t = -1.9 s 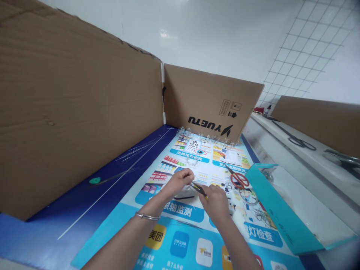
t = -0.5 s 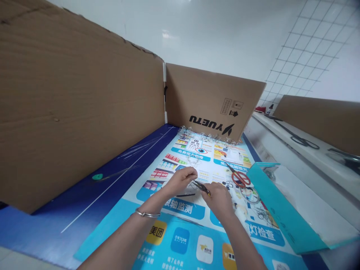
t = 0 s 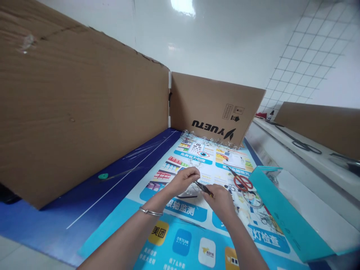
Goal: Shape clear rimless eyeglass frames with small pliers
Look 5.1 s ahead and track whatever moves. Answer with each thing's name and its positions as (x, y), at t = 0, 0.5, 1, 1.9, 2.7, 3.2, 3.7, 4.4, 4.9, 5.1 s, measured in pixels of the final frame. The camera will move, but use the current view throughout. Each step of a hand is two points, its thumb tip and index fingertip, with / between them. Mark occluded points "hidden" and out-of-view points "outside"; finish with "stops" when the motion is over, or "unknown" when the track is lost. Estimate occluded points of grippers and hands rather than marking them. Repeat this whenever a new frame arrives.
clear rimless eyeglass frame: (194, 183) (194, 184) (194, 184) (199, 183) (201, 188) (201, 189) (200, 188) (198, 188) (198, 191) (197, 192)
left hand: (198, 177)/(199, 179) (199, 177)/(199, 180) (198, 176)/(198, 178) (200, 177)/(200, 180) (204, 182)/(205, 185) (204, 183)/(205, 186) (202, 182)/(204, 185) (202, 182)/(202, 184) (203, 186)/(203, 188) (203, 187)/(202, 189)
right hand: (204, 193)/(205, 191) (203, 193)/(204, 194) (203, 193)/(204, 192) (209, 194)/(211, 192) (209, 196)/(212, 194) (209, 197)/(212, 196) (210, 197)/(212, 196) (208, 197)/(211, 196) (207, 199)/(210, 199) (207, 200)/(210, 200)

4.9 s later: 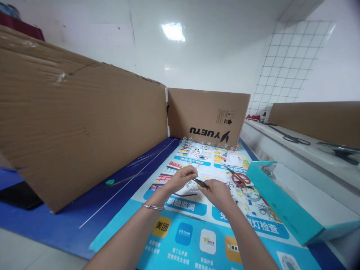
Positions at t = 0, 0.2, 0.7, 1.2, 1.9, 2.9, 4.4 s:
left hand: (197, 175)/(197, 177) (197, 176)/(197, 178) (197, 176)/(196, 179) (195, 174)/(195, 176) (195, 174)/(195, 176) (197, 176)/(197, 178) (190, 165)/(189, 169)
right hand: (202, 188)/(206, 189) (202, 188)/(205, 189) (201, 188)/(205, 190) (202, 187)/(206, 191) (201, 189)/(206, 193) (202, 190)/(205, 192) (203, 179)/(201, 181)

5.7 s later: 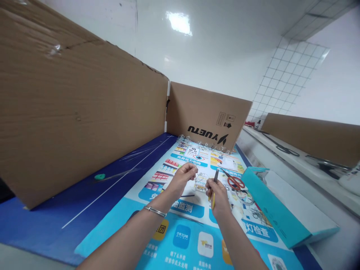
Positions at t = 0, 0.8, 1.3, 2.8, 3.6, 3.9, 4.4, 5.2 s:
left hand: (196, 169)/(196, 172) (193, 166)/(195, 169) (194, 167)/(196, 171) (202, 168)/(203, 171) (201, 169)/(203, 174) (201, 170)/(201, 175) (199, 167)/(200, 173) (193, 162)/(194, 168)
right hand: (210, 180)/(209, 181) (205, 182)/(205, 183) (204, 183)/(204, 184) (207, 180)/(206, 181) (209, 180)/(208, 175) (208, 182)/(208, 176) (211, 175)/(209, 174) (218, 172)/(211, 174)

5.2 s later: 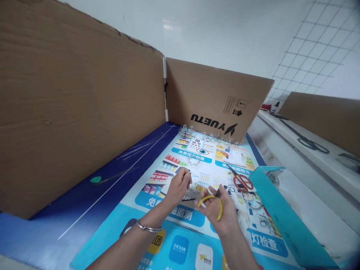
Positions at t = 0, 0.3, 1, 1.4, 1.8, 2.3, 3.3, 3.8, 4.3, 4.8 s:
small yellow-handled pliers: (216, 198) (206, 196) (205, 196) (206, 196) (206, 197) (206, 198) (203, 198) (206, 195) (213, 193) (216, 194)
clear rimless eyeglass frame: (191, 187) (187, 184) (195, 188) (196, 189) (196, 191) (195, 192) (195, 191) (194, 190) (201, 198) (203, 199)
left hand: (189, 174)/(190, 181) (187, 171)/(188, 178) (195, 177)/(195, 182) (196, 179)/(197, 184) (196, 180)/(197, 184) (195, 178)/(196, 185) (192, 178)/(194, 183) (193, 176)/(193, 182) (201, 181)/(200, 187) (201, 183)/(201, 189)
right hand: (220, 187)/(211, 189) (212, 186)/(202, 187) (204, 199)/(207, 195) (205, 199)/(208, 195) (204, 199)/(207, 197) (204, 199)/(204, 197) (201, 199)/(201, 204) (203, 197)/(204, 203) (209, 196)/(206, 193) (210, 197)/(208, 194)

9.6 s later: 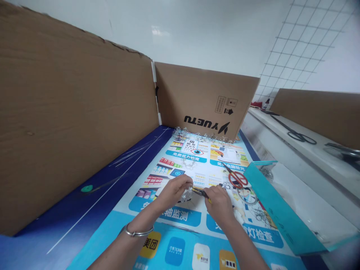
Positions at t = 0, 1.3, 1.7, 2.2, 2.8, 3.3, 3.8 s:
small yellow-handled pliers: (204, 194) (200, 197) (201, 199) (201, 205) (200, 201) (201, 202) (200, 204)
clear rimless eyeglass frame: (188, 193) (190, 198) (191, 202) (192, 207) (191, 200) stops
left hand: (189, 184)/(193, 187) (194, 193)/(194, 197) (196, 196)/(196, 201) (197, 201)/(196, 205) (196, 191)/(196, 197) stops
right hand: (208, 196)/(204, 192) (206, 199)/(204, 198) (206, 202)/(204, 200) (204, 207)/(203, 207) (203, 203)/(202, 203) (201, 205)/(202, 207) (199, 208)/(200, 211)

